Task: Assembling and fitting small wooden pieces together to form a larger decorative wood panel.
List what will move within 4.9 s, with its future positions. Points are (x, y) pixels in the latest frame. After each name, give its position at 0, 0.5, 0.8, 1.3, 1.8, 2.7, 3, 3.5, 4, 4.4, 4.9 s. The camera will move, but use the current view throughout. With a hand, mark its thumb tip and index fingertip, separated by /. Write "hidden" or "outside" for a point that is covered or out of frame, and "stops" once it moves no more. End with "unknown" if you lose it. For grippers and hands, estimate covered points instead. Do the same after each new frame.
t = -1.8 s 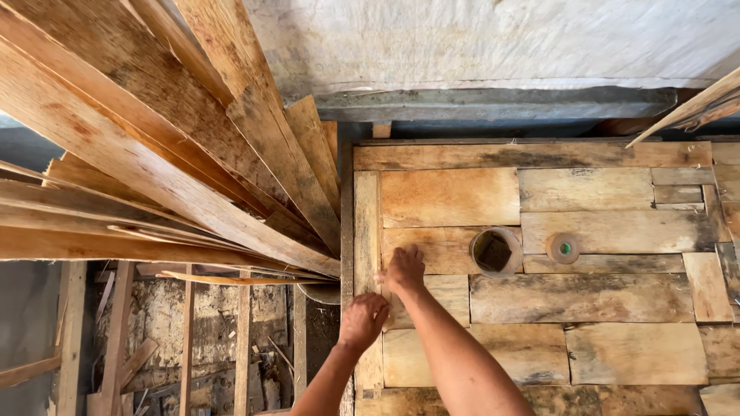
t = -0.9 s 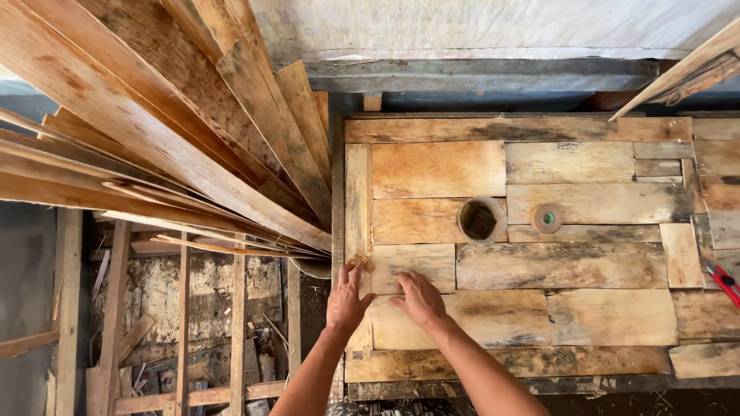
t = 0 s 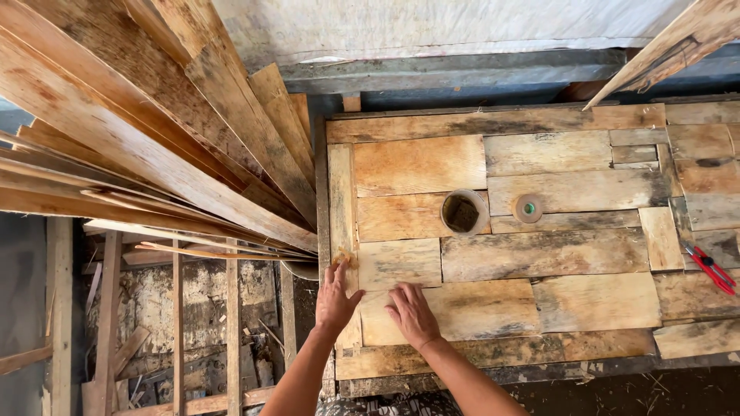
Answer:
strip of brown paper tape: (342, 258) (343, 260) (343, 260) (343, 259) (407, 278) (446, 283) (452, 279) (463, 268) (474, 241) (476, 214) (473, 206)
left hand: (363, 293)/(343, 257) (365, 290)/(338, 258) (363, 290)/(337, 258) (350, 277)/(340, 260) (400, 286)/(406, 282) (435, 298)/(433, 312) (447, 289)/(445, 302) (459, 280)/(456, 292) (465, 256)/(459, 270) (461, 238)/(454, 253) (461, 229)/(457, 248)
right hand: (387, 308)/(393, 295) (414, 310)/(430, 283) (416, 309)/(446, 276) (418, 307)/(446, 278) (417, 283)/(419, 268) (454, 268)/(453, 265) (455, 269)/(456, 263) (466, 260)/(467, 262) (482, 228)/(481, 228) (483, 202)/(483, 203) (464, 216)/(492, 193)

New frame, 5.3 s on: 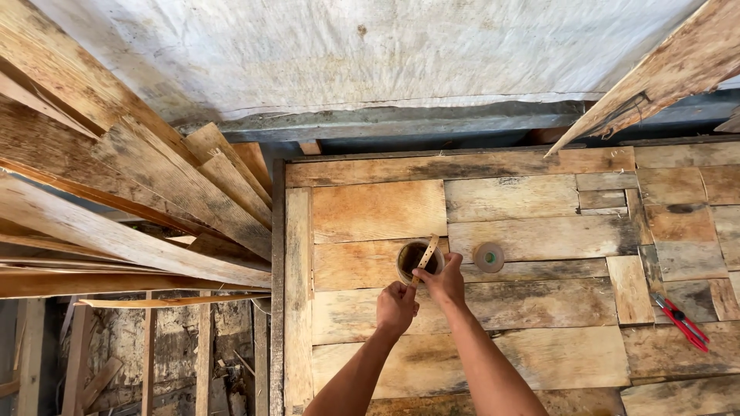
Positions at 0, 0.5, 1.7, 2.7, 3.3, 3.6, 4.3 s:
strip of brown paper tape: (424, 261) (413, 285) (400, 316) (341, 326) (320, 318) (313, 314) (312, 313)
left hand: (415, 283)/(411, 299) (402, 312)/(398, 329) (382, 353)/(377, 364) (325, 368)/(322, 382) (314, 359)/(315, 374) (311, 354)/(315, 367) (311, 354)/(319, 362)
right hand: (413, 270)/(447, 254) (414, 264)/(444, 256) (427, 286)/(429, 293) (358, 278)/(362, 279) (327, 272)/(330, 273) (318, 270)/(320, 271) (316, 269)/(317, 276)

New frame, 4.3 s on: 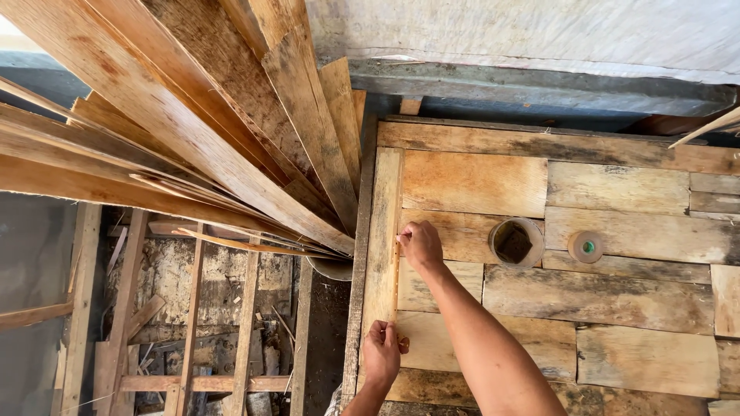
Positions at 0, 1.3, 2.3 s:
left hand: (391, 322)/(398, 331) (397, 325)/(398, 335) (382, 295)/(375, 291)

